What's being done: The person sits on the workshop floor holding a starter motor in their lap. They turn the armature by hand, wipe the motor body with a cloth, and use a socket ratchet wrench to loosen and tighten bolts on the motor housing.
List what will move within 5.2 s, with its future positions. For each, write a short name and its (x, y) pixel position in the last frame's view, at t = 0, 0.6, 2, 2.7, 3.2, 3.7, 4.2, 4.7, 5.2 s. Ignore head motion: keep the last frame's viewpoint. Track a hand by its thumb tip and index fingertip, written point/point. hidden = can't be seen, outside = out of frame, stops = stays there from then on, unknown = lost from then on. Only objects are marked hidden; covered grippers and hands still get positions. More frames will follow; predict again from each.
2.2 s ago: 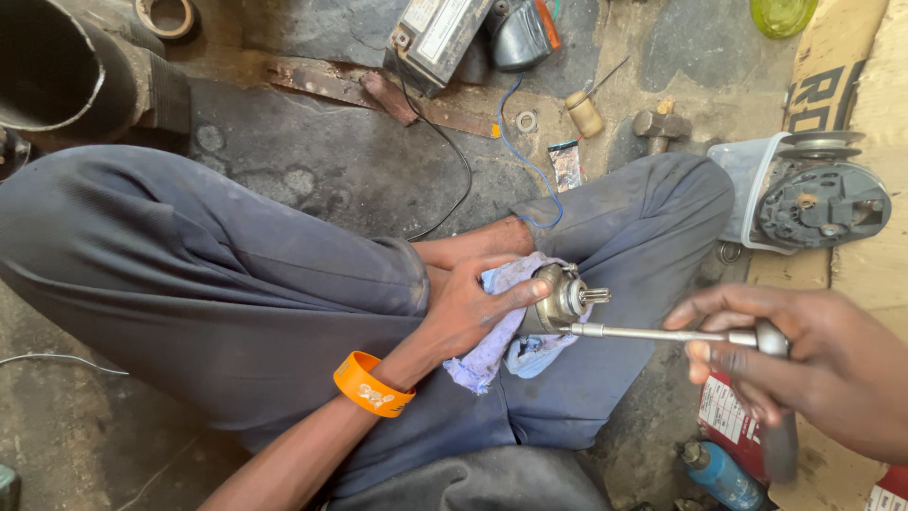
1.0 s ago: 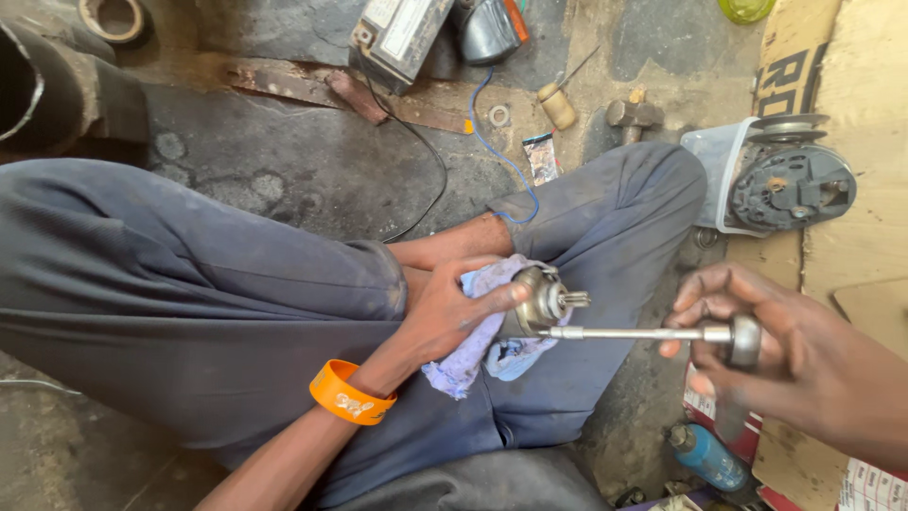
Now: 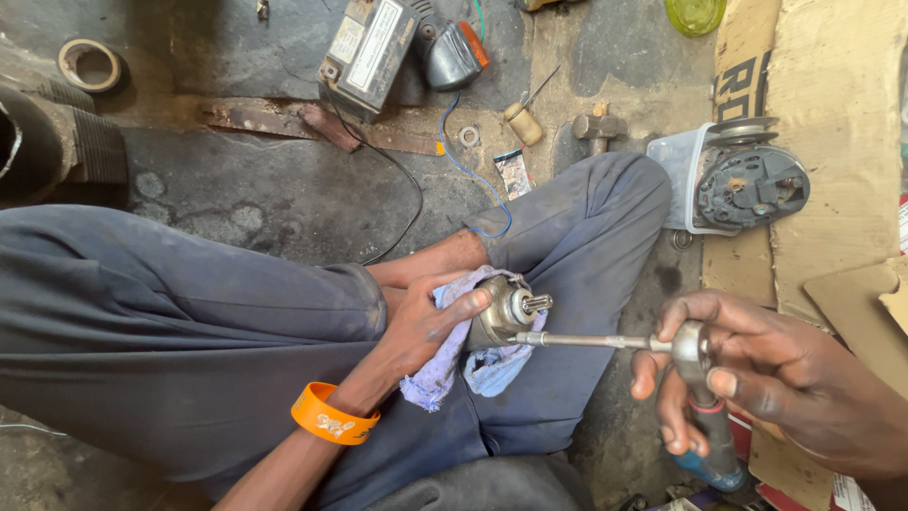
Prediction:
metal starter motor: (498, 311) (509, 324) (553, 325) (566, 331) (568, 332) (568, 336) (560, 324) (572, 335) (570, 337)
purple-blue cloth: (443, 358) (451, 361) (505, 367) (512, 365) (514, 369) (511, 370) (508, 365) (515, 373) (515, 375)
socket ratchet wrench with extension: (670, 346) (677, 353) (654, 374) (674, 388) (744, 388) (664, 406) (756, 396) (722, 286) (731, 408)
left hand: (487, 296)/(501, 290) (501, 306)/(516, 300) (551, 329)/(552, 303) (563, 337)/(566, 311) (562, 333)/(567, 312) (561, 332)/(568, 315) (554, 319)/(566, 301) (564, 333)/(568, 319) (568, 339)/(569, 324)
right hand: (713, 372)/(668, 346) (690, 366)/(650, 321) (733, 414)/(672, 370) (704, 418)/(676, 373) (730, 420)/(709, 363) (750, 457)/(685, 398) (747, 419)/(700, 370) (744, 387)/(664, 342) (721, 442)/(677, 373)

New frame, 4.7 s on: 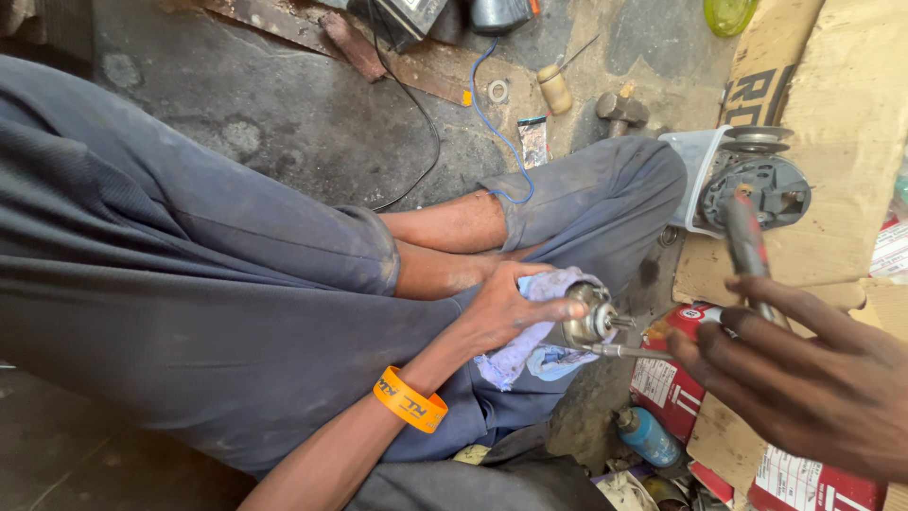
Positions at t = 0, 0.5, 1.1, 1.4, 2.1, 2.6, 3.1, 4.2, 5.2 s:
metal starter motor: (583, 314) (583, 316) (588, 323) (584, 310) (571, 299) (574, 304) (578, 316) stops
purple-blue cloth: (519, 345) (520, 347) (525, 353) (515, 338) (509, 329) (508, 333) stops
socket ratchet wrench with extension: (745, 284) (726, 399) (740, 419) (671, 369) (701, 365) (665, 365) (690, 370) (645, 383) (690, 426)
left hand: (579, 311)/(579, 298) (584, 318)/(581, 303) (591, 320)/(583, 305) (586, 306)/(584, 295) (578, 302)/(579, 277) (576, 311)/(576, 284) (577, 317)/(576, 291) stops
right hand: (746, 381)/(680, 331) (712, 429)/(678, 362) (716, 436)/(669, 372) (744, 393)/(654, 364) (715, 369)/(658, 322) (704, 374)/(667, 337) (698, 363)/(681, 333) (723, 410)/(662, 359) (688, 406)/(675, 368)

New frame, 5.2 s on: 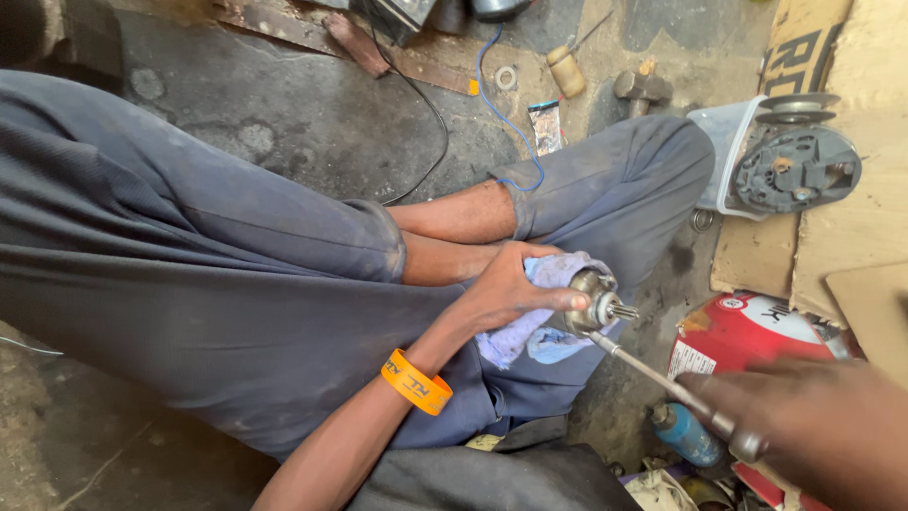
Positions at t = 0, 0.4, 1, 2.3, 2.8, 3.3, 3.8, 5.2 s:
socket ratchet wrench with extension: (717, 420) (748, 364) (748, 361) (750, 364) (760, 349) (700, 359) (754, 395) (706, 367)
right hand: (714, 398)/(700, 359) (720, 394)/(716, 376) (706, 395)/(712, 368) (725, 400)/(718, 373) (727, 379)/(726, 360) (724, 333)/(724, 310) (736, 379)/(732, 350) (736, 370)/(728, 339)

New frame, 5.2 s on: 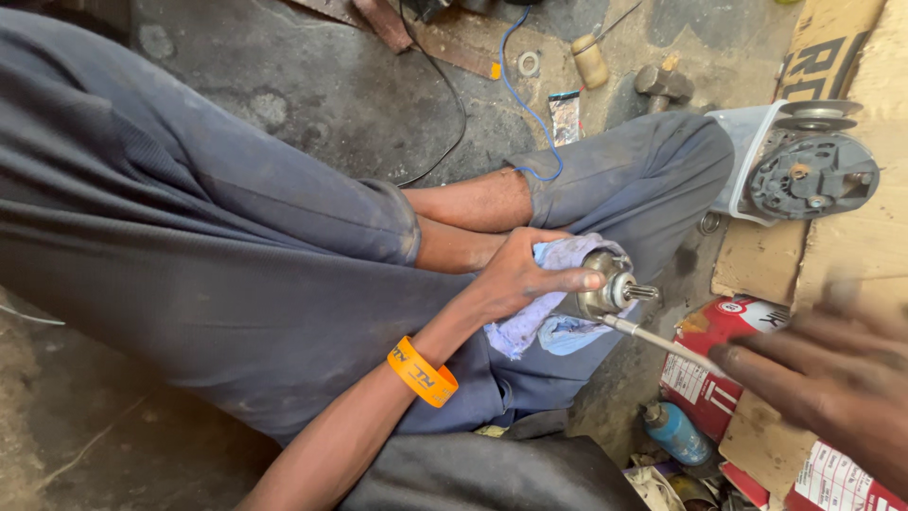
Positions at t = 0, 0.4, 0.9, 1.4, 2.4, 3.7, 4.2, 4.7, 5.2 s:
metal starter motor: (599, 284) (604, 291) (600, 289) (590, 272) (580, 249) (586, 249) (598, 252) (603, 268) (601, 277)
purple-blue cloth: (526, 318) (533, 325) (529, 322) (522, 306) (516, 290) (524, 295) (534, 296) (536, 307) (528, 310)
socket ratchet wrench with extension: (712, 369) (781, 366) (763, 362) (700, 343) (682, 297) (785, 293) (805, 306) (806, 313) (732, 331)
left hand: (596, 286)/(599, 270) (601, 298)/(602, 273) (598, 291)/(596, 272) (593, 269)/(600, 256) (582, 251)/(584, 224) (585, 249)/(593, 232) (593, 253)/(594, 245) (600, 272)/(599, 253) (598, 273)/(602, 259)
right hand: (743, 373)/(736, 342) (747, 403)/(741, 375) (738, 371)/(728, 341) (759, 360)/(727, 331) (721, 311)/(717, 274) (776, 342)/(751, 287) (804, 336)/(774, 290) (794, 350)/(774, 302) (799, 336)/(737, 297)

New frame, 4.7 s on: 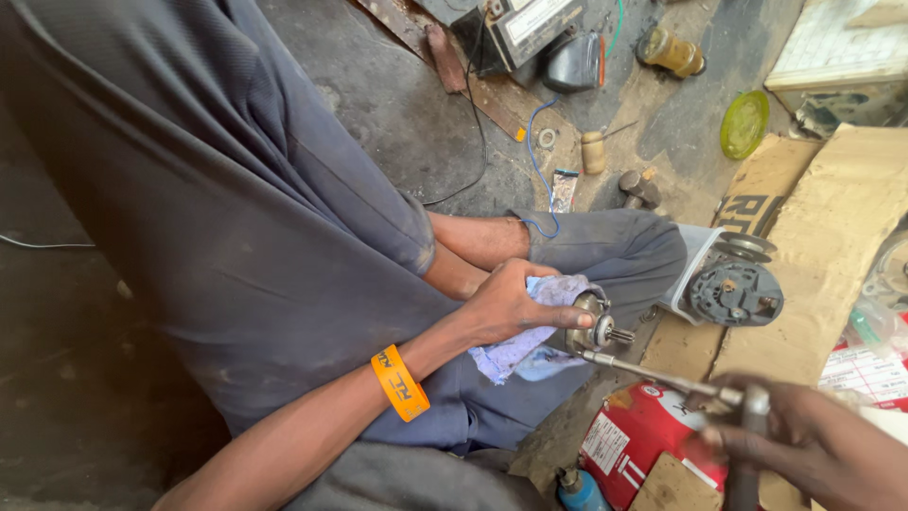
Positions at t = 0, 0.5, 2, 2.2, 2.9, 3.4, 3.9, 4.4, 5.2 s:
metal starter motor: (583, 322) (579, 330) (571, 323) (570, 317) (574, 324) (578, 326) (579, 337) (578, 334) (569, 350)
purple-blue cloth: (516, 345) (510, 346) (504, 341) (506, 341) (505, 344) (509, 348) (509, 351) (509, 352) (498, 352)
socket ratchet wrench with extension: (729, 397) (678, 399) (668, 406) (697, 378) (694, 395) (702, 421) (653, 407) (709, 439) (641, 425)
left hand: (584, 325)/(579, 310) (581, 325)/(580, 316) (577, 314)/(581, 306) (576, 314)/(577, 302) (578, 322)/(574, 310) (582, 327)/(574, 319) (582, 333)/(574, 324) (581, 335)/(573, 326) (573, 340)/(568, 330)
right hand: (717, 427)/(705, 385) (728, 412)/(689, 369) (711, 433)/(689, 380) (696, 417)/(688, 365) (677, 420)/(669, 357) (693, 443)/(684, 406) (688, 421)/(668, 378) (682, 449)/(665, 401) (692, 458)/(658, 400)

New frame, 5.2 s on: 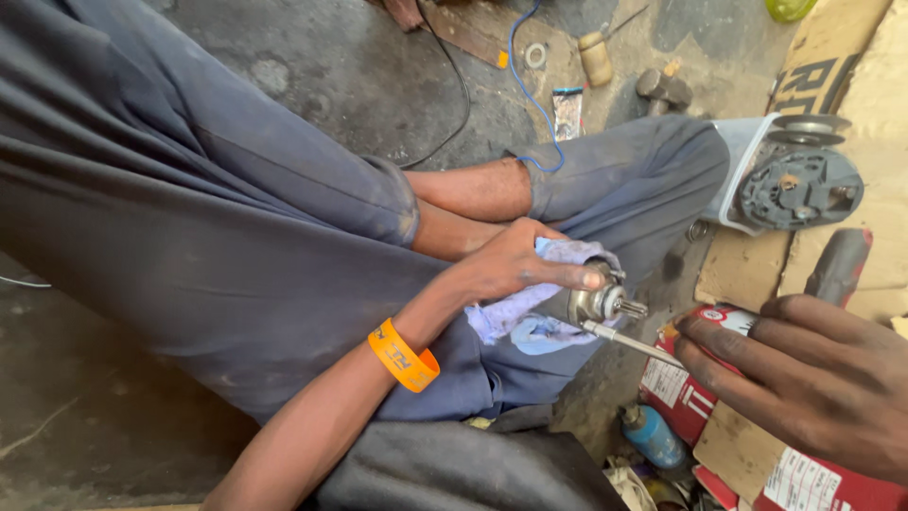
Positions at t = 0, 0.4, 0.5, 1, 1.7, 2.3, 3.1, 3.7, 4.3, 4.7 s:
metal starter motor: (590, 292) (590, 271) (584, 282) (594, 273) (593, 276) (592, 262) (589, 278) stops
purple-blue cloth: (514, 307) (516, 302) (509, 299) (522, 305) (518, 304) (520, 298) (516, 297) (513, 296) (512, 299) (542, 272)
socket ratchet wrench with extension: (678, 363) (754, 348) (677, 357) (762, 346) (757, 363) (758, 334) (702, 351) (725, 363) (685, 351) (734, 354)
left hand: (591, 281)/(588, 270) (588, 272)/(587, 257) (587, 274)/(592, 264) (594, 278)/(588, 260) (596, 276)/(591, 262) (592, 261)/(586, 251) (593, 270)/(587, 260) (591, 261)/(580, 255) (594, 273)/(585, 259) (591, 286)/(577, 239)
right hand: (745, 391)/(693, 334) (725, 401)/(697, 338) (734, 387)/(699, 320) (733, 403)/(700, 333) (739, 381)/(694, 308) (712, 365)/(688, 315) (725, 352)/(701, 301) (726, 364)/(704, 316) (723, 368)/(699, 320) (713, 370)/(690, 331)

